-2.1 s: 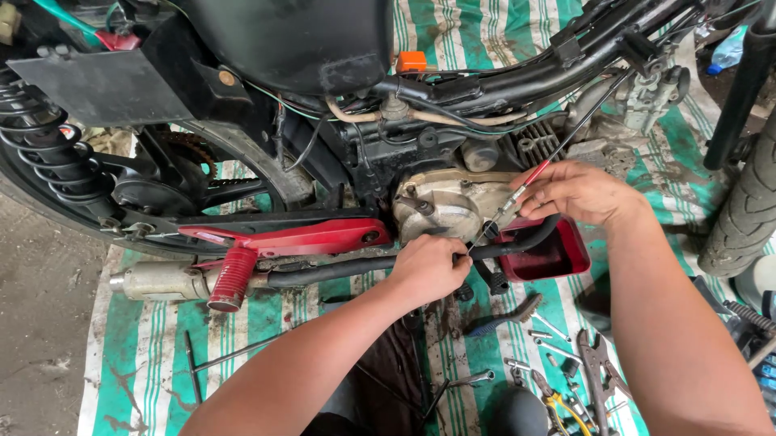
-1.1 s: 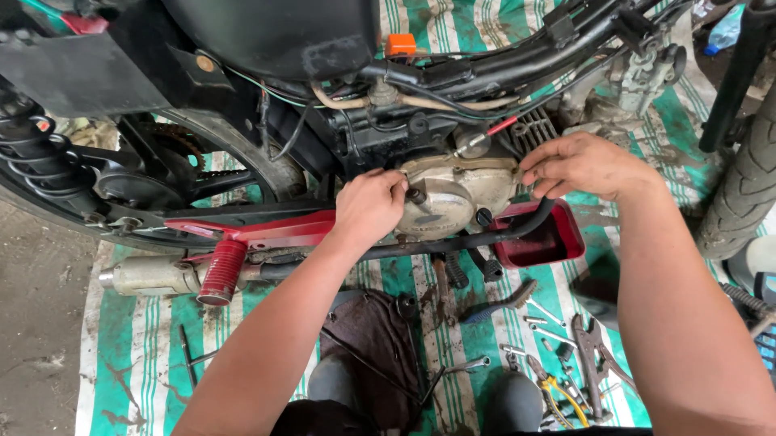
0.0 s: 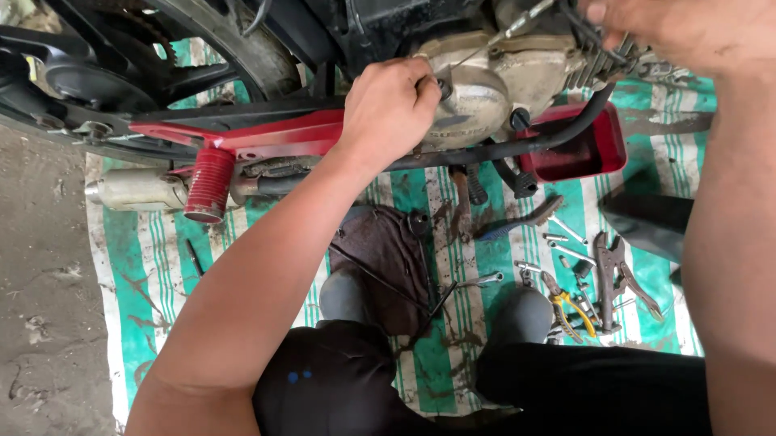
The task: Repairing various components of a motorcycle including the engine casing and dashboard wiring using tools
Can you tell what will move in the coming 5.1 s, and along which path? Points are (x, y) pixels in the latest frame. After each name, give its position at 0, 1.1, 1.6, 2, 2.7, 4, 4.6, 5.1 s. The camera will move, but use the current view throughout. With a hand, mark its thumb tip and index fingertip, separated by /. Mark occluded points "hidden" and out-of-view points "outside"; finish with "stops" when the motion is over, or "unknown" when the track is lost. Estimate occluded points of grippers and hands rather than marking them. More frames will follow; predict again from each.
clutch cable with red sleeve: (543, 7) (519, 12) hidden hidden (547, 5) outside (590, 5) (601, 5)
small metal clutch release arm: (441, 87) hidden (441, 67) (441, 67) (441, 67) hidden hidden (452, 79)
left hand: (424, 80)/(421, 106) (433, 69)/(419, 100) (350, 170)/(356, 163) (175, 192)/(197, 179) (374, 181)/(375, 172) (479, 54)/(476, 59) (473, 83)/(457, 109) (474, 108)/(454, 127)

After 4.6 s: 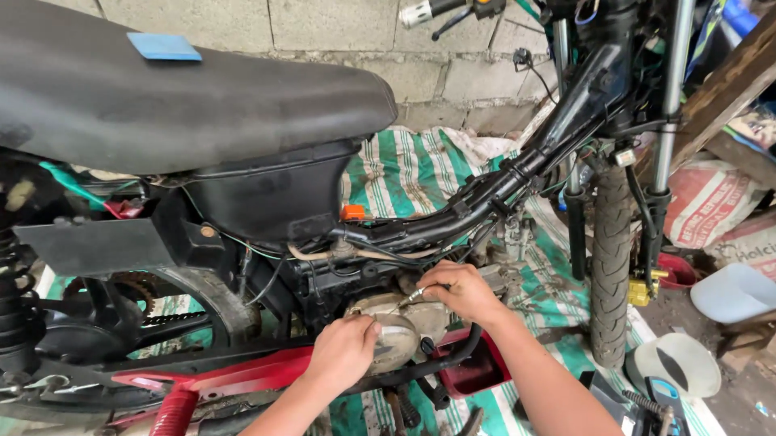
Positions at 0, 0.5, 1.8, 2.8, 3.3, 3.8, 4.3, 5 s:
left hand: (377, 325)/(369, 342) (379, 341)/(367, 356) (397, 342)/(388, 354) (380, 344)/(371, 356) (367, 325)/(365, 327) (337, 334)/(336, 319) (334, 334)/(332, 311) (339, 338)/(336, 308)
right hand: (421, 291)/(418, 288) (426, 295)/(423, 292) (421, 321)/(422, 313) (408, 319)/(411, 309) (385, 313)/(386, 315) (377, 308)/(383, 311) stops

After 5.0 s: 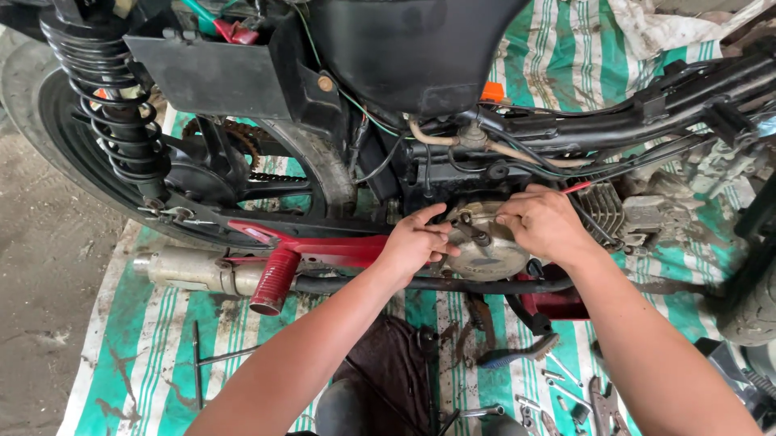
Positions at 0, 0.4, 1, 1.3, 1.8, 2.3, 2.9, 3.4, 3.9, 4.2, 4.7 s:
clutch cable with red sleeve: (576, 188) (581, 192) (579, 200) (594, 208) (613, 204) (584, 194) stops
small metal clutch release arm: (470, 231) (470, 234) (464, 234) (486, 236) (477, 232) hidden hidden hidden hidden hidden (480, 233)
left hand: (443, 240)/(443, 207) (451, 232)/(443, 211) (448, 233)/(444, 220) (489, 227)/(486, 217) (489, 254)/(479, 257) (485, 242)/(482, 247) (486, 247)/(486, 247) (484, 247)/(484, 249) (499, 246)/(493, 248) (482, 230)/(481, 236) (474, 209)/(478, 211)
right hand: (497, 218)/(503, 222) (499, 222)/(503, 226) (510, 228)/(514, 236) (522, 245)/(529, 251) (577, 252)/(558, 238) (606, 269)/(583, 285) (618, 357)/(574, 309) (591, 333)/(554, 305) (385, 407)/(382, 363) (598, 247)/(591, 240) (541, 202)/(533, 203)

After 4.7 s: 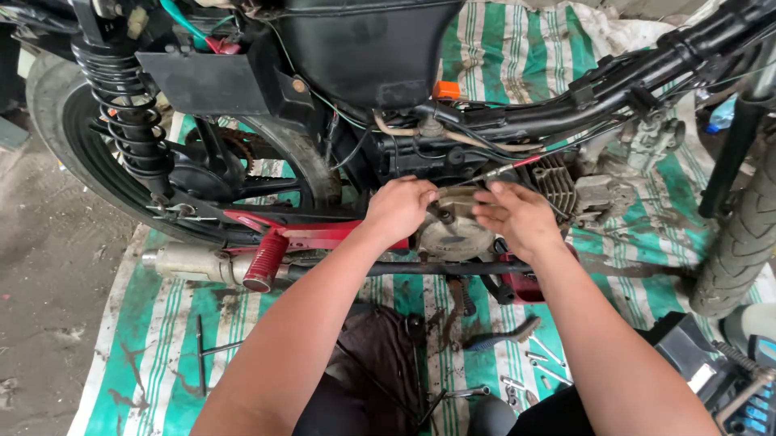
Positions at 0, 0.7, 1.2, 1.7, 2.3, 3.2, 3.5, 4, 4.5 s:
clutch cable with red sleeve: (525, 162) (522, 166) (523, 167) (524, 167) (526, 170) (523, 165) (524, 167) (531, 172) (549, 184)
left hand: (432, 192)/(439, 195) (407, 200)/(412, 191) (420, 217)/(423, 205) (417, 219)/(417, 210) (421, 214)/(421, 205) (414, 209)/(418, 197) (437, 200)/(437, 191) (454, 221)/(441, 228) (467, 248)/(449, 255)
right hand: (494, 184)/(490, 187) (478, 178)/(488, 186) (479, 179)/(484, 184) (480, 182)/(480, 184) (483, 186)/(481, 187) (479, 177)/(485, 181) (480, 180)/(487, 184) (488, 184)/(485, 192) (508, 192)/(492, 206)

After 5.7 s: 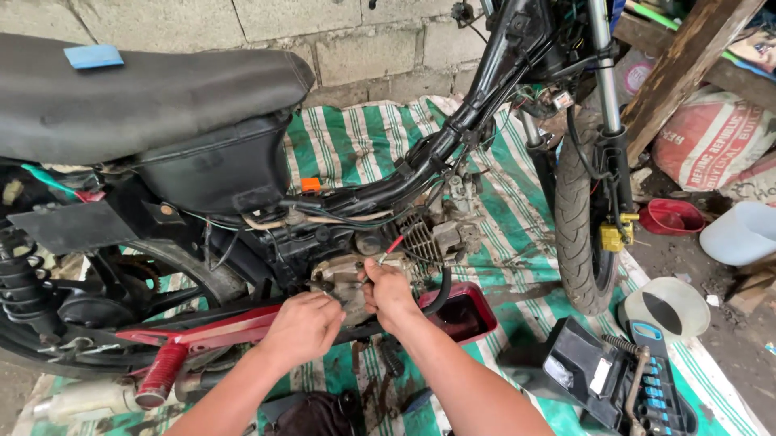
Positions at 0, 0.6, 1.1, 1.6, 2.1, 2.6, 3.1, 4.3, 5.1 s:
clutch cable with red sleeve: (395, 245) (403, 247) (405, 243) (413, 245) stops
left hand: (345, 313)/(329, 323) (347, 315)/(334, 322) (343, 311)/(333, 323) (354, 316)/(346, 329) (356, 318)/(345, 327) (356, 322)/(345, 330) (359, 323)/(350, 330) (355, 323)/(344, 331) (350, 323)/(337, 332)
right hand: (370, 259)/(363, 278) (367, 270)/(363, 289) (366, 265)/(360, 283) (381, 278)/(370, 293) (381, 268)/(371, 279) (382, 271)/(371, 284) (377, 279)/(365, 290) (377, 286)/(367, 290) (376, 281)/(370, 284)

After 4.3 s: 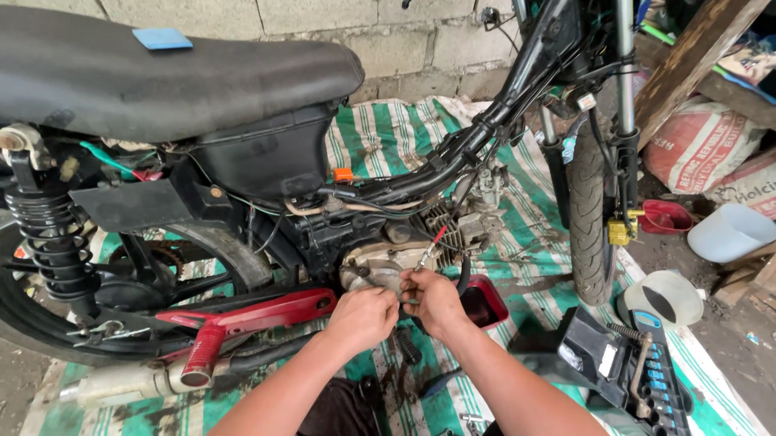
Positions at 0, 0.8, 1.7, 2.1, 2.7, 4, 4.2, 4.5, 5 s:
clutch cable with red sleeve: (439, 235) (437, 237) (462, 243) (457, 246) (442, 241) (426, 252) (426, 252) hidden hidden
left hand: (398, 306)/(385, 314) (392, 306)/(378, 315) (435, 327)/(423, 333) (428, 330)/(415, 336) (407, 322)/(397, 335) (361, 46)/(336, 46) (374, 60)/(348, 62) (374, 66)/(351, 75) (369, 72)/(355, 81)
right hand: (412, 273)/(402, 276) (411, 268)/(404, 271) (451, 275)/(444, 294) (449, 273)/(438, 293) (417, 298)/(407, 304) unknown

